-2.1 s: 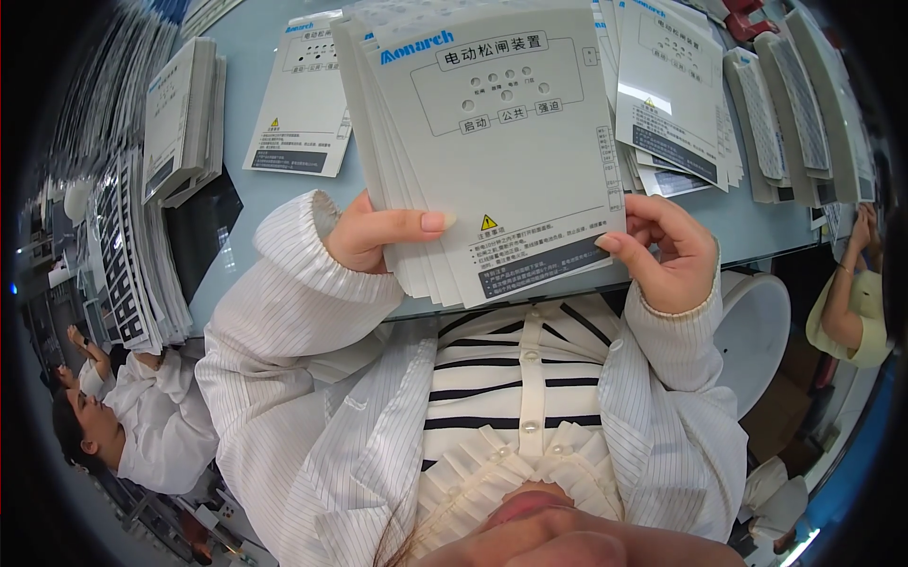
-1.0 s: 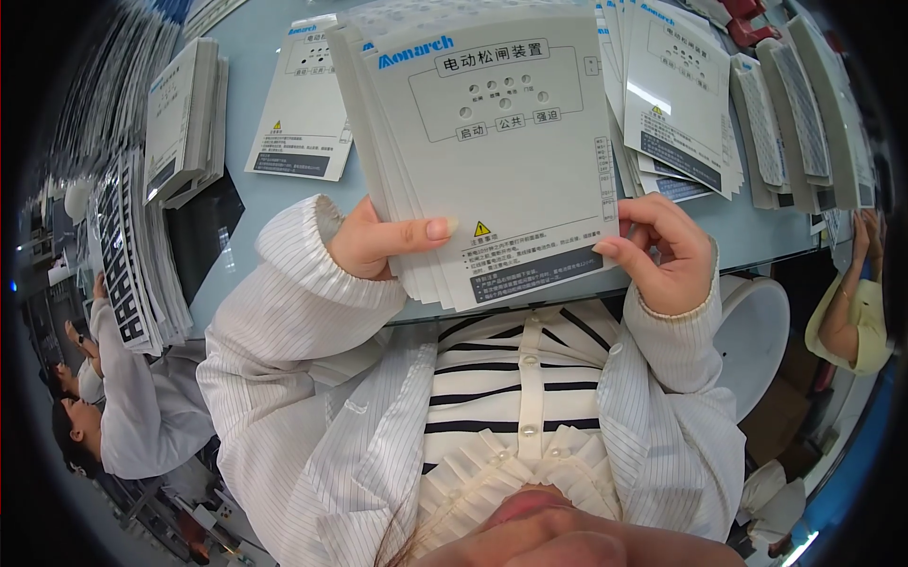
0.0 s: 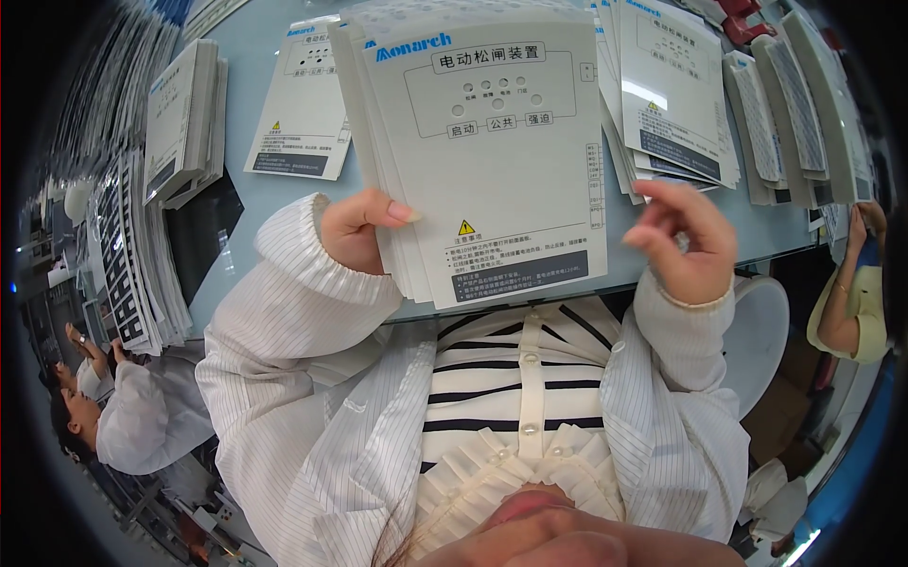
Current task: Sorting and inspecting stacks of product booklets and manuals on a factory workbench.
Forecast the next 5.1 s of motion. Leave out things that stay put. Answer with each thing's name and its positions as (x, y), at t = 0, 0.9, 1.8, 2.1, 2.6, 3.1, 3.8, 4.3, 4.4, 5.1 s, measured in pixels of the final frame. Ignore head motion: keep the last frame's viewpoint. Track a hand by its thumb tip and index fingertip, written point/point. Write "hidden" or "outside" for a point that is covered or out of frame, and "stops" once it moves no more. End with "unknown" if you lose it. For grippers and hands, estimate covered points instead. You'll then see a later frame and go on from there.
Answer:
stack of white Monarch sheets: (475, 159) (471, 154) (453, 156) (472, 152) (478, 153) (466, 153) (469, 150) (471, 149) (474, 151) (473, 157)
white Monarch sheet: (497, 159) (677, 93) hidden hidden hidden hidden hidden hidden hidden hidden
white Monarch sheet: hidden (490, 154) (608, 117) (681, 98) (685, 101) hidden hidden hidden hidden hidden
white Monarch sheet: hidden hidden (471, 154) (490, 149) (500, 151) (662, 97) (672, 97) hidden hidden hidden
white Monarch sheet: hidden hidden hidden hidden hidden (485, 150) (504, 151) (685, 89) (699, 93) (669, 100)
left hand: (411, 214)/(457, 173) (414, 211)/(461, 178) (417, 212)/(464, 187) (421, 209)/(465, 185) (431, 211)/(465, 175) (434, 207)/(470, 177) unknown
right hand: (649, 218)/(661, 187) (735, 176)/(748, 157) (686, 199)/(685, 183) (736, 173)/(749, 160) (598, 244)/(601, 237) (718, 190)/(715, 176) (604, 245)/(607, 216) (724, 185)/(735, 168) (736, 180)/(752, 163) (607, 246)/(612, 213)

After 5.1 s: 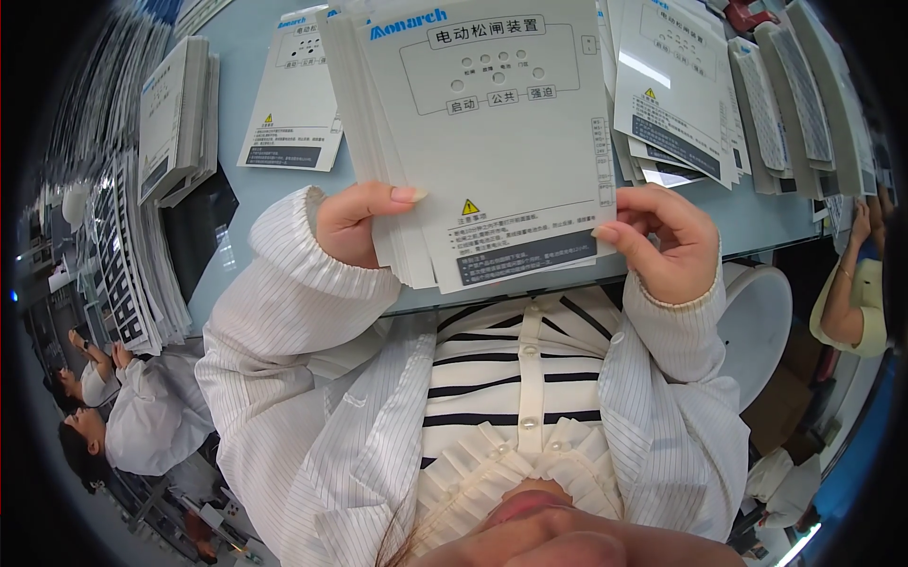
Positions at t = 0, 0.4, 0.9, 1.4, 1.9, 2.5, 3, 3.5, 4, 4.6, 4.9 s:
stack of white Monarch sheets: (468, 145) (471, 137) (474, 142) (462, 145) (473, 142) (476, 143) (482, 140) (480, 145) (438, 147) (466, 148) (492, 115)
white Monarch sheet: (504, 139) (683, 73) (674, 82) (674, 82) hidden hidden hidden hidden hidden hidden hidden
white Monarch sheet: hidden (493, 133) (497, 139) (515, 142) (673, 86) (677, 86) hidden hidden hidden hidden hidden
white Monarch sheet: hidden hidden hidden hidden (498, 139) (517, 143) (696, 82) (667, 82) hidden hidden hidden
white Monarch sheet: hidden hidden hidden hidden hidden hidden (508, 140) (505, 146) (601, 111) (482, 142) (382, 207)
left hand: (410, 193)/(447, 170) (417, 190)/(466, 166) (432, 196)/(459, 161) (431, 197)/(457, 161) (431, 195)/(459, 161) (435, 194)/(457, 153) (427, 198)/(457, 161) (397, 191)/(448, 170) (397, 193)/(448, 179) (409, 189)/(467, 163) (413, 187)/(457, 157)
right hand: (608, 234)/(613, 201) (729, 171)/(739, 151) (683, 188)/(700, 167) (626, 219)/(623, 211) (743, 157)/(756, 149) (615, 230)/(615, 227) (743, 170)/(748, 159) (604, 236)/(608, 215) (696, 189)/(690, 183) (598, 206)/(595, 197) (541, 218)/(543, 212)

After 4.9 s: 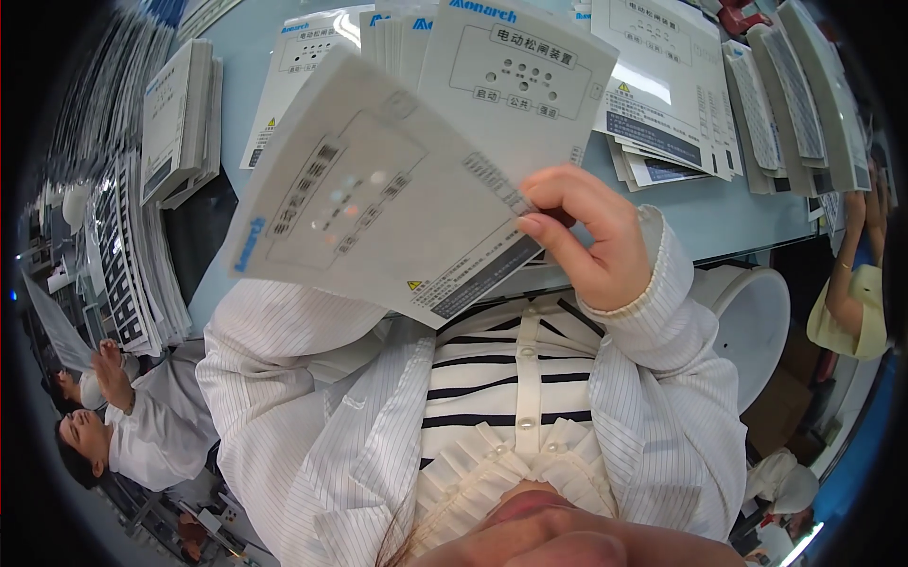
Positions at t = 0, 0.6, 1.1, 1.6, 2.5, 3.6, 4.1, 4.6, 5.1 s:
stack of white Monarch sheets: (490, 120) (433, 133) (432, 118) (459, 130) (459, 132) (487, 173) (494, 181) (487, 170) (452, 146)
white Monarch sheet: (383, 206) (532, 108) (578, 99) (672, 78) (669, 69) stops
white Monarch sheet: hidden hidden hidden (481, 125) (504, 128) (538, 187) (542, 197) (546, 189) (529, 146)
left hand: (413, 189)/(455, 161) (415, 171)/(467, 147) (413, 185)/(459, 139) (373, 169)/(437, 159) (387, 159)/(459, 146) (457, 243)/(485, 200) (458, 257)/(488, 218) (456, 252)/(483, 189) (443, 220)/(473, 168)
right hand: (536, 219)/(538, 213) (634, 181)/(627, 171) (671, 182)/(665, 170) (732, 158)/(752, 146) (588, 240)/(586, 213) (515, 284)/(527, 167) (537, 219)/(591, 89) (620, 232)/(699, 141) (611, 261)/(608, 242)

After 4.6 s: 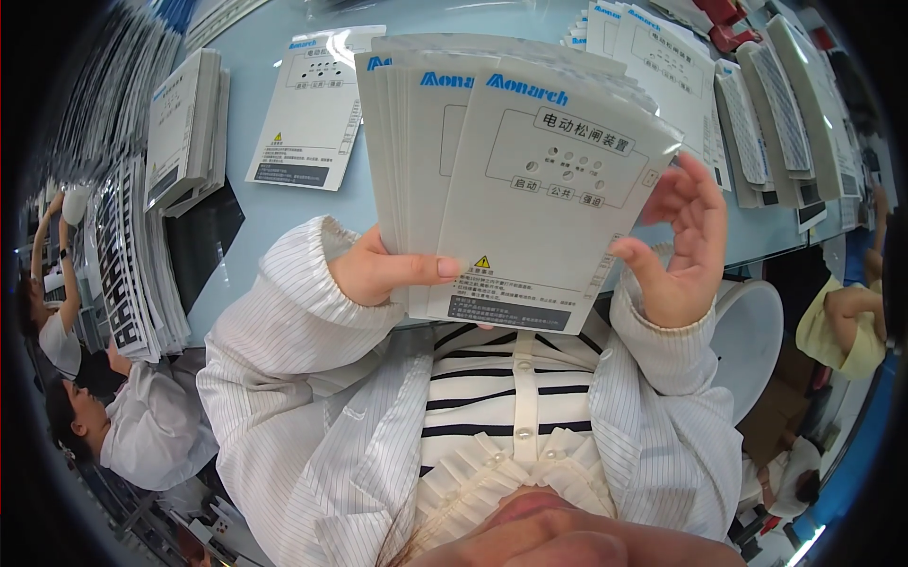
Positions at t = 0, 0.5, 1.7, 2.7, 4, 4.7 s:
stack of white Monarch sheets: (490, 191) (456, 168) (442, 163) (431, 168) (473, 160) (481, 164)
white Monarch sheet: (546, 210) (530, 168) (672, 101) hidden hidden hidden
white Monarch sheet: hidden hidden (552, 144) (664, 98) hidden hidden
white Monarch sheet: hidden hidden (442, 167) (537, 153) hidden hidden
white Monarch sheet: hidden hidden hidden hidden (682, 93) (659, 101)
left hand: (461, 271)/(485, 210) (449, 240)/(475, 189) (424, 221)/(460, 192) (443, 222)/(465, 184) (411, 195)/(474, 192) (422, 200)/(461, 184)
right hand: (616, 250)/(691, 161) (607, 278)/(604, 259) (652, 209)/(644, 201) (637, 219)/(635, 210) (712, 179)/(721, 167) (592, 251)/(590, 244)

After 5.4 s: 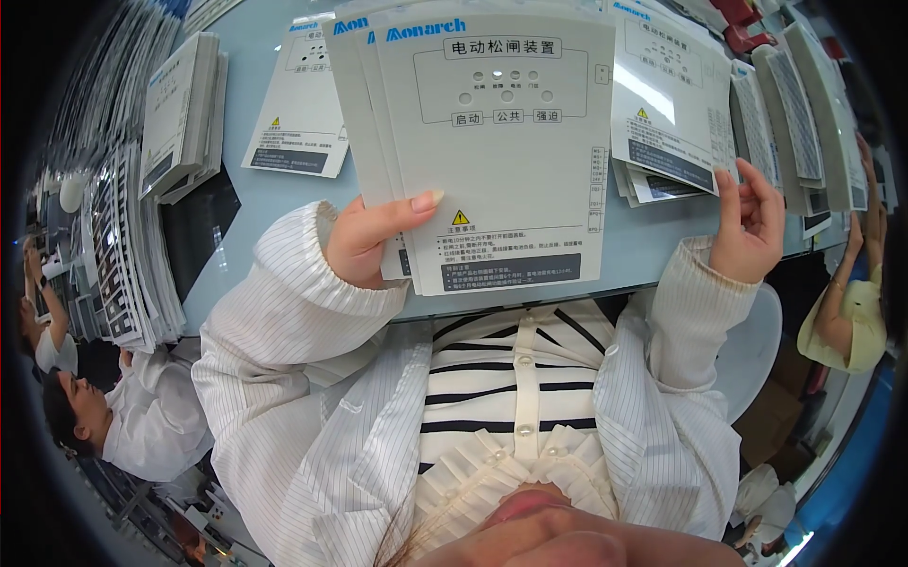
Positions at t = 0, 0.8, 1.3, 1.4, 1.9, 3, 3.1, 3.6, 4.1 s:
stack of white Monarch sheets: (482, 156) (477, 152) (480, 155) (480, 155) (406, 152) (472, 154) (482, 153) (665, 79) (679, 94)
white Monarch sheet: (502, 153) (688, 99) (671, 94) (671, 94) (671, 94) hidden hidden hidden hidden
white Monarch sheet: hidden (493, 149) (497, 152) (497, 152) (532, 141) (669, 91) (669, 91) hidden hidden
white Monarch sheet: (295, 99) (295, 99) (295, 99) (295, 99) (295, 99) (295, 99) (295, 99) (295, 99) (329, 95)
left hand: (429, 194)/(466, 175) (428, 188)/(464, 168) (434, 189)/(463, 167) (433, 190)/(463, 168) (426, 180)/(457, 153) (415, 176)/(470, 172) (422, 179)/(475, 171) (383, 156)/(391, 86) (321, 156)/(252, 89)
right hand: (720, 177)/(734, 166) (716, 182)/(724, 165) (710, 168)/(734, 157) (674, 193)/(695, 173) (620, 229)/(622, 205) (608, 236)/(619, 198) (575, 258)/(576, 221) (716, 163)/(733, 142) (599, 208)/(618, 177)

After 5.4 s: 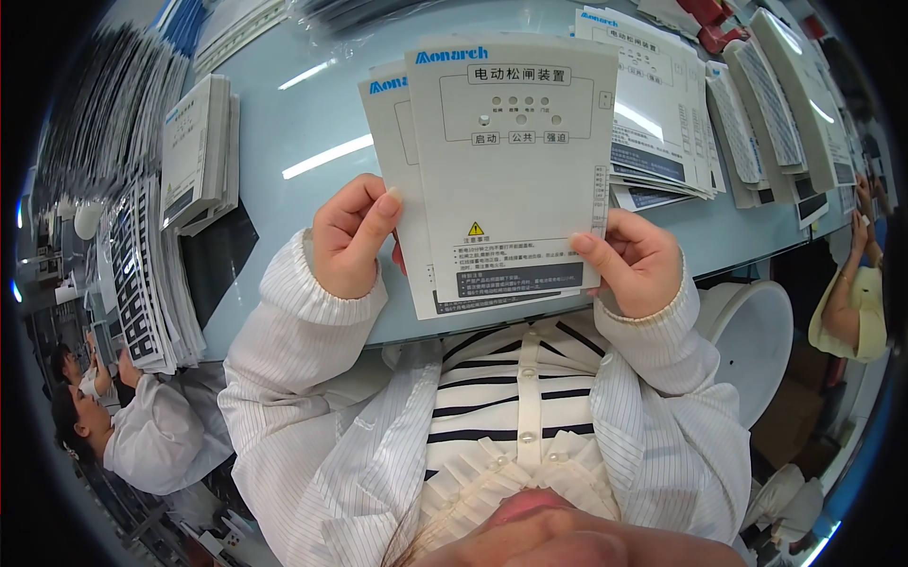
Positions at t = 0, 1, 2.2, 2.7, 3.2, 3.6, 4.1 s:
loose pile of white Monarch sheets: (653, 113) (653, 113) (653, 113) (644, 109) (636, 112) (601, 106) (557, 111)
white Monarch sheet: (514, 173) (640, 105) (677, 104) hidden hidden hidden hidden
white Monarch sheet: (404, 170) (470, 185) (558, 123) (641, 93) (637, 108) (603, 96) (555, 93)
left hand: (388, 198)/(400, 215) (378, 193)/(395, 212) (414, 200)/(444, 201) (549, 204)/(558, 127) (579, 171)/(551, 114) (568, 134)/(531, 94) (520, 185)/(482, 138)
right hand: (581, 237)/(574, 224) (684, 182)/(692, 164) (644, 199)/(646, 166) (692, 160)/(715, 146) (691, 153)/(702, 132) (645, 131)/(645, 137) (590, 128)/(603, 115)

